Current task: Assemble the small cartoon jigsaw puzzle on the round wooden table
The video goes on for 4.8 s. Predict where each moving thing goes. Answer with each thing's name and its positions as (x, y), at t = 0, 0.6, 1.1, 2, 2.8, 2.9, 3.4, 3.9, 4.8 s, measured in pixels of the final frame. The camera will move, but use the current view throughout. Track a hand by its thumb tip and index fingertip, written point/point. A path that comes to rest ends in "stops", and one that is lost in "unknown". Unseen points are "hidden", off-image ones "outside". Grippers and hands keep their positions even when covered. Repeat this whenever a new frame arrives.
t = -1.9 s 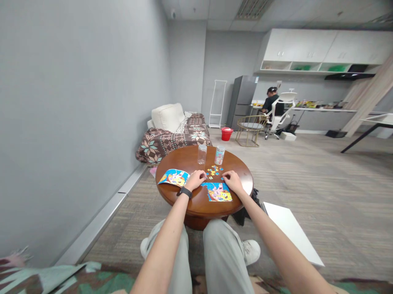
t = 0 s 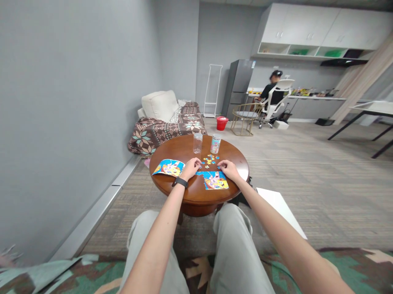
small blue jigsaw piece: hidden hidden hidden (202, 165) (202, 164) (202, 164) hidden hidden (202, 178)
left hand: (199, 166)/(201, 164) (200, 166)/(203, 164) (200, 167)/(203, 163) (200, 166)/(202, 165) (199, 166)/(202, 165) (199, 165)/(202, 164) (213, 170)/(212, 169) (206, 168)/(207, 170) (200, 178)/(202, 179)

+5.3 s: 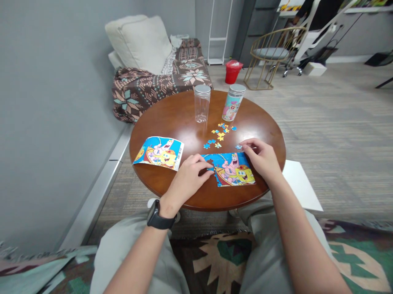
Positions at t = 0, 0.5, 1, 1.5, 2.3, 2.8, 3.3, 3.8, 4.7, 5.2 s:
small light blue jigsaw piece: (238, 147) (239, 147) (239, 147) (238, 147) (237, 146) (237, 147) (237, 146) (243, 143) (239, 146) (219, 158)
left hand: (211, 171)/(214, 170) (213, 171)/(212, 173) (198, 173)/(208, 162) (198, 160)/(202, 160) stops
right hand: (242, 145)/(239, 146) (241, 145)/(238, 146) (247, 147)/(241, 143) (244, 147)/(238, 143) (240, 147)/(236, 145) (240, 148)/(235, 146) (239, 147)/(236, 144) (243, 143)/(242, 141) (239, 146)/(238, 147) (219, 158)/(221, 156)

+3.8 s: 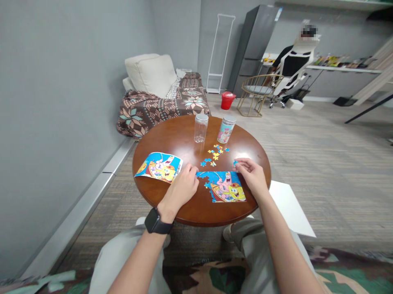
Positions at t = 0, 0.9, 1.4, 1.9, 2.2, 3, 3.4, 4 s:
small light blue jigsaw piece: (235, 163) (231, 166) (214, 175) (224, 169) (226, 168) (228, 171) (232, 170) (227, 171)
left hand: (194, 176)/(199, 176) (194, 176)/(199, 175) (193, 177)/(199, 175) (212, 196)/(223, 189) (213, 196)/(222, 190) (197, 176)/(201, 173) stops
right hand: (235, 164)/(234, 162) (231, 166)/(231, 167) (214, 175)/(215, 173) (222, 170)/(226, 168) (228, 169)/(230, 167) (227, 168)/(230, 167) (228, 171)/(231, 166) (226, 170)/(228, 166)

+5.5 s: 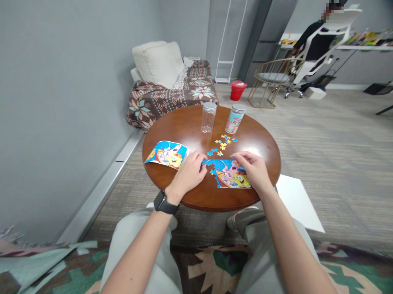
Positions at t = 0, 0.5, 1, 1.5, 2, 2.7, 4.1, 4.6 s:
left hand: (203, 164)/(207, 163) (208, 165)/(201, 173) (207, 166)/(201, 173) unknown

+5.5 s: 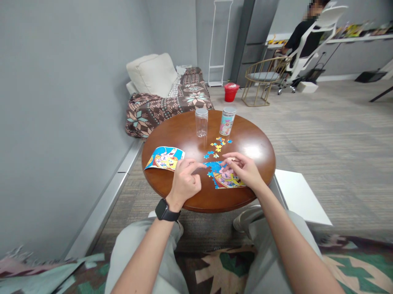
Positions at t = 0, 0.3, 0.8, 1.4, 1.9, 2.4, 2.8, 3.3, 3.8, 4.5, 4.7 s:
small light blue jigsaw piece: (223, 162) (223, 163) (222, 162) (223, 161) (222, 161) (227, 159) (214, 169) (201, 173) stops
left hand: (193, 173)/(205, 168) (195, 168)/(202, 170) (208, 172)/(206, 180) (201, 165)/(200, 175) (202, 166)/(200, 177) (203, 165)/(202, 172) (212, 172)/(213, 166) (201, 168)/(202, 170) (200, 174)/(200, 173) (204, 175)/(202, 173) (203, 174)/(201, 173)
right hand: (225, 161)/(222, 159) (224, 163)/(220, 166) (221, 165)/(219, 162) (223, 163)/(221, 161) (224, 162)/(221, 161) (227, 159)/(225, 159) (213, 170)/(217, 169) (233, 159)/(231, 158) (230, 162)/(228, 160) stops

